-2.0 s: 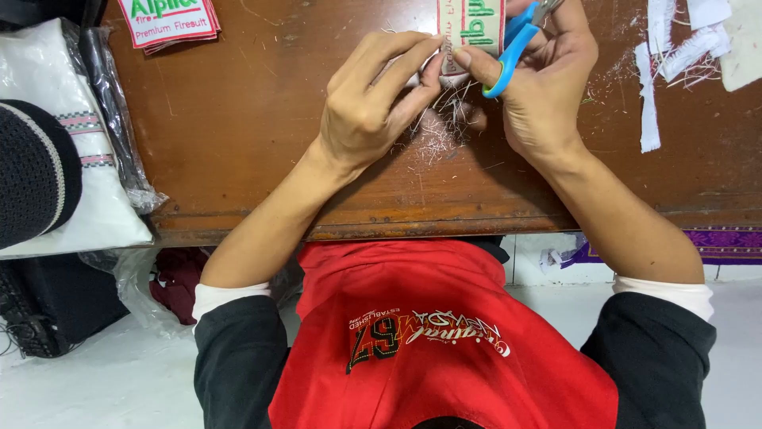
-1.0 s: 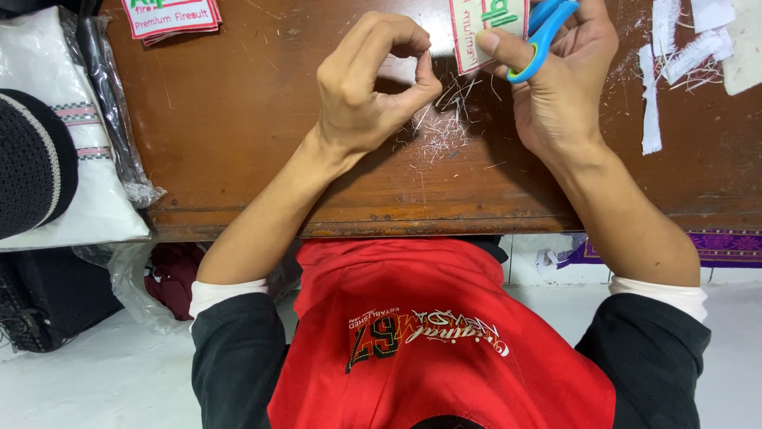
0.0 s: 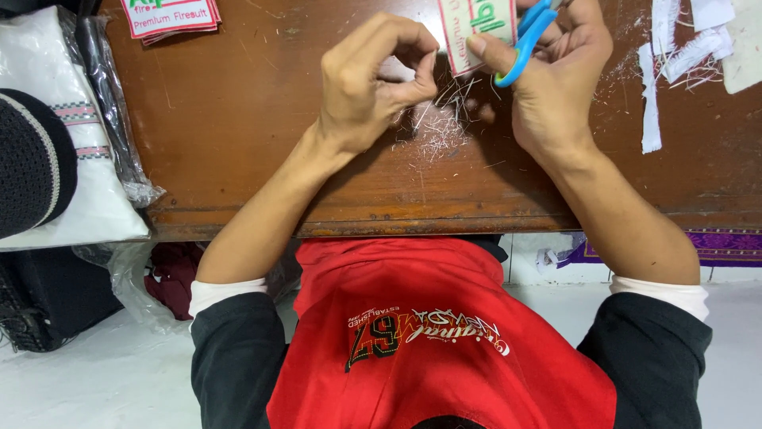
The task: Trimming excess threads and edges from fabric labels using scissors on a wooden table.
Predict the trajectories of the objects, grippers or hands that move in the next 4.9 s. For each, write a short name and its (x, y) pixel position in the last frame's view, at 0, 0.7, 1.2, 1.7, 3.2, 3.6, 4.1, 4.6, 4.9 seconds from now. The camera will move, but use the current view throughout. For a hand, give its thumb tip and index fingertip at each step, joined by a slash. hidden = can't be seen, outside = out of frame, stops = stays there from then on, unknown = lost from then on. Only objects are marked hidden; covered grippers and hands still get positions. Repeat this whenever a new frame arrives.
blue-handled scissors: (538, 24) (529, 23) (524, 25) (516, 28) (510, 60) (513, 54) (500, 73) (456, 94) (455, 94)
white fabric label with green lettering and red border: (479, 20) (472, 21) (466, 21) (450, 13) (470, 15) (461, 17) (438, 11) (429, 11) (436, 16)
left hand: (426, 52)/(426, 51) (439, 53)/(434, 46) (437, 58)/(436, 52) (421, 33)/(414, 34) (423, 49)/(425, 43) (423, 57)/(417, 65) (406, 31)/(391, 28) (403, 38)/(394, 35) (406, 43)/(397, 41)
right hand: (470, 38)/(527, 8) (465, 43)/(518, 10) (464, 44)/(513, 8) (456, 51)/(509, 4) (480, 42)/(521, 21) (477, 42)/(523, 21) (473, 141)/(499, 75) (443, 146)/(461, 130) (440, 145)/(457, 126)

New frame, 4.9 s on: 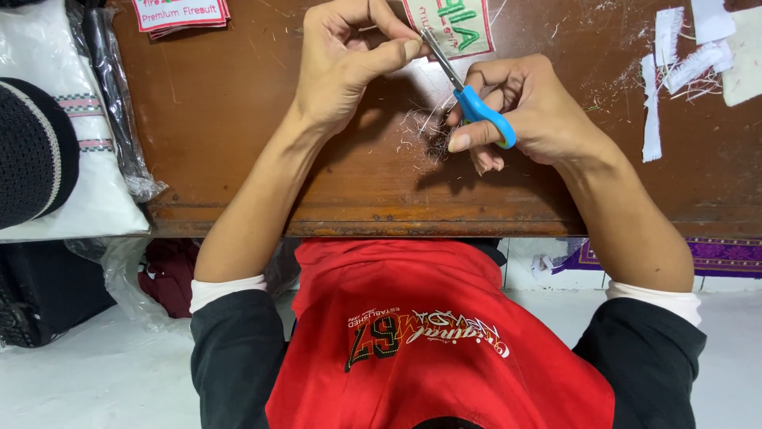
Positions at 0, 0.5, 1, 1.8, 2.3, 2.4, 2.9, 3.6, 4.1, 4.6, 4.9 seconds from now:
blue-handled scissors: (466, 97) (466, 95) (586, 24) (590, 16) (543, 33) (541, 36) (527, 45) (521, 48) (525, 39) (467, 90) (466, 85)
white fabric label with green lettering and red border: (450, 19) (451, 18) (454, 17) (511, 16) (488, 26) (488, 25) (475, 30) (475, 33) (462, 28) (454, 16) (454, 18)
left hand: (420, 45)/(410, 43) (418, 45)/(409, 43) (424, 50)/(413, 45) (467, 80)/(447, 73) (463, 71)/(442, 48) (466, 59)/(454, 30) (464, 56)/(453, 41) (449, 40)/(449, 46) (438, 33)/(444, 34) (416, 17)/(431, 7) (417, 14)/outside
right hand: (450, 147)/(466, 129) (447, 145)/(468, 128) (506, 51)/(576, 14) (520, 22)/(568, 13) (480, 52)/(532, 21) (478, 54)/(528, 22) (470, 59)/(515, 35) (468, 62)/(514, 34) (463, 72)/(524, 37) (451, 140)/(480, 129) (452, 128)/(453, 124)

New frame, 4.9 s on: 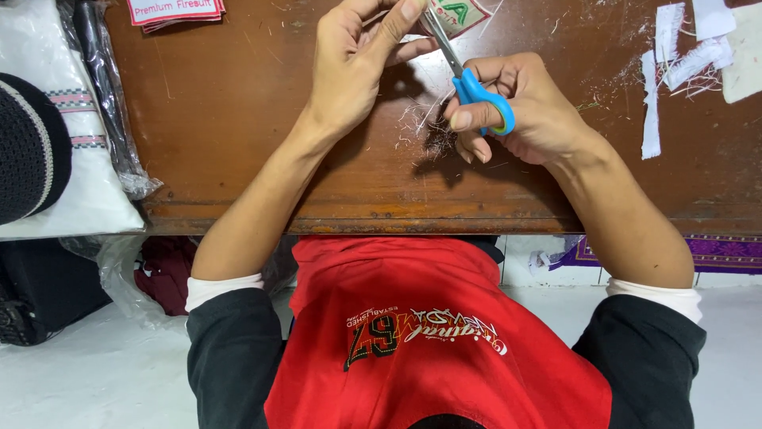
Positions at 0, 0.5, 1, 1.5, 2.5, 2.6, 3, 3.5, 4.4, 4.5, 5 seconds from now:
blue-handled scissors: (464, 81) (466, 78) (464, 78) (464, 78) (563, 21) (573, 17) (578, 13) (568, 15) (560, 18) (558, 19) (502, 62)
white fabric label with green lettering and red border: (452, 12) (456, 11) (453, 10) (453, 10) (449, 8) (457, 13) (500, 7) (477, 13) (467, 18) (464, 20) (412, 7)
left hand: (415, 9)/outside (414, 10)/outside (411, 6)/outside (412, 8)/outside (403, 6)/outside (418, 19)/(434, 6) (465, 80)/(461, 78) (472, 77)/(445, 21) (440, 61)/(432, 7) (445, 56)/(435, 10) (406, 6)/outside
right hand: (450, 125)/(451, 121) (445, 119)/(457, 117) (446, 120)/(453, 119) (446, 122)/(456, 122) (487, 40)/(554, 16) (496, 24)/outside outside (503, 27)/outside (496, 29)/(535, 10) (494, 31)/(533, 24) (467, 108)/(488, 86)

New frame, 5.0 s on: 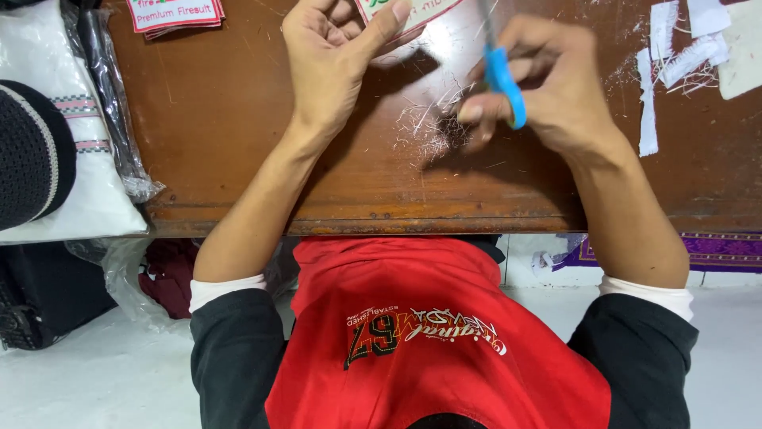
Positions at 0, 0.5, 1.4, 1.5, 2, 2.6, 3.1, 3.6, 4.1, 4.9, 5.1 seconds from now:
blue-handled scissors: (497, 62) (462, 81) (459, 79) (457, 78) (450, 76) (449, 74) (443, 79) (453, 66) (453, 63) (515, 35) (506, 38)
white fabric label with green lettering and red border: (407, 10) (404, 9) (387, 12) (386, 12) (399, 13) (395, 14) (388, 12) (386, 13) (389, 15) (440, 27) (437, 29)
left hand: (401, 8)/(383, 3) (405, 16)/(395, 8) (403, 13)/(391, 12) (403, 10)/(387, 38) (399, 12)/outside (401, 10)/(398, 12) (392, 5)/(393, 18) (398, 10)/(383, 22) (401, 13)/(390, 8) (443, 52)/(428, 10) (449, 54)/(441, 29)
right hand: (463, 108)/(484, 85) (450, 129)/(452, 113) (446, 125)/(462, 106) (444, 123)/(457, 105) (439, 129)/(437, 93) (425, 123)/(456, 93) (419, 130)/(444, 104) (417, 104)/(471, 80) (417, 97)/(470, 73) (459, 52)/(507, 27) (455, 59)/(505, 32)

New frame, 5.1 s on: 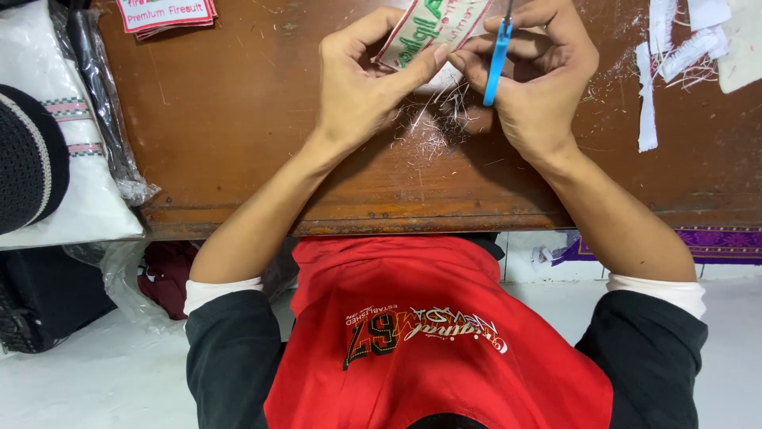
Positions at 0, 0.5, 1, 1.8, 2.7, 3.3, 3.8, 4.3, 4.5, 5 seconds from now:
blue-handled scissors: (504, 36) (507, 33) (504, 31) (518, 32) (517, 35) (509, 49) (503, 53) (500, 55) (502, 53) (534, 33)
white fabric label with green lettering and red border: (433, 27) (429, 32) (420, 42) (439, 65) (443, 60) (455, 48) (452, 51) (451, 60) (446, 61) (424, 33)
left hand: (446, 53)/(437, 27) (440, 53)/(440, 28) (437, 53)/(429, 21) (437, 66)/(425, 44) (438, 61)/(427, 13) (440, 44)/(443, 25) (436, 47)/(433, 40) (432, 56)/(436, 46) (432, 55)/(437, 44) (410, 26)/(411, 19)
right hand: (453, 57)/(503, 29) (453, 53)/(507, 23) (448, 59)/(492, 24) (458, 57)/(497, 19) (458, 59)/(503, 18) (461, 53)/(513, 24) (460, 58)/(509, 25) (458, 61)/(507, 27) (459, 60)/(508, 28) (472, 73)/(517, 37)

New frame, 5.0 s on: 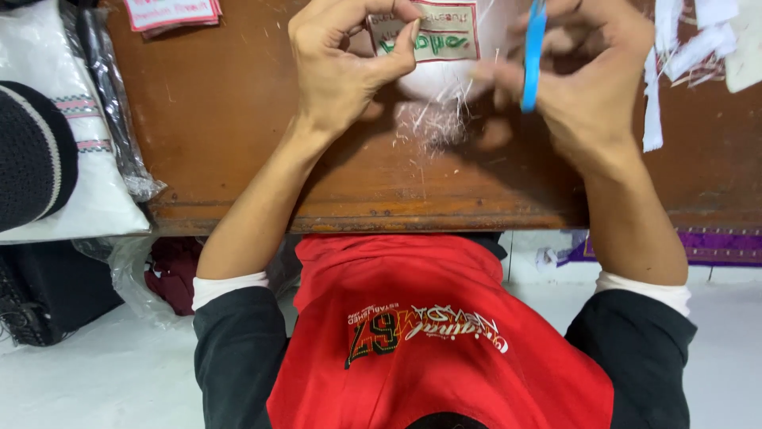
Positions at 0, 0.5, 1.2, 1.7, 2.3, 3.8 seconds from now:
blue-handled scissors: (536, 30) (464, 88) (566, 17) (526, 49) (498, 73) (497, 71)
white fabric label with green lettering and red border: (425, 31) (414, 24) (428, 32) (455, 39) (449, 38) (447, 41)
left hand: (411, 23)/(412, 16) (399, 19)/(395, 11) (411, 25)/(403, 12) (439, 39)/(435, 20) (435, 39)/(433, 30) (438, 41)/(433, 34)
right hand: (473, 71)/(519, 34) (450, 146)/(475, 127) (488, 40)/outside (470, 47)/(523, 22) (468, 53)/(503, 38) (464, 56)/(501, 35)

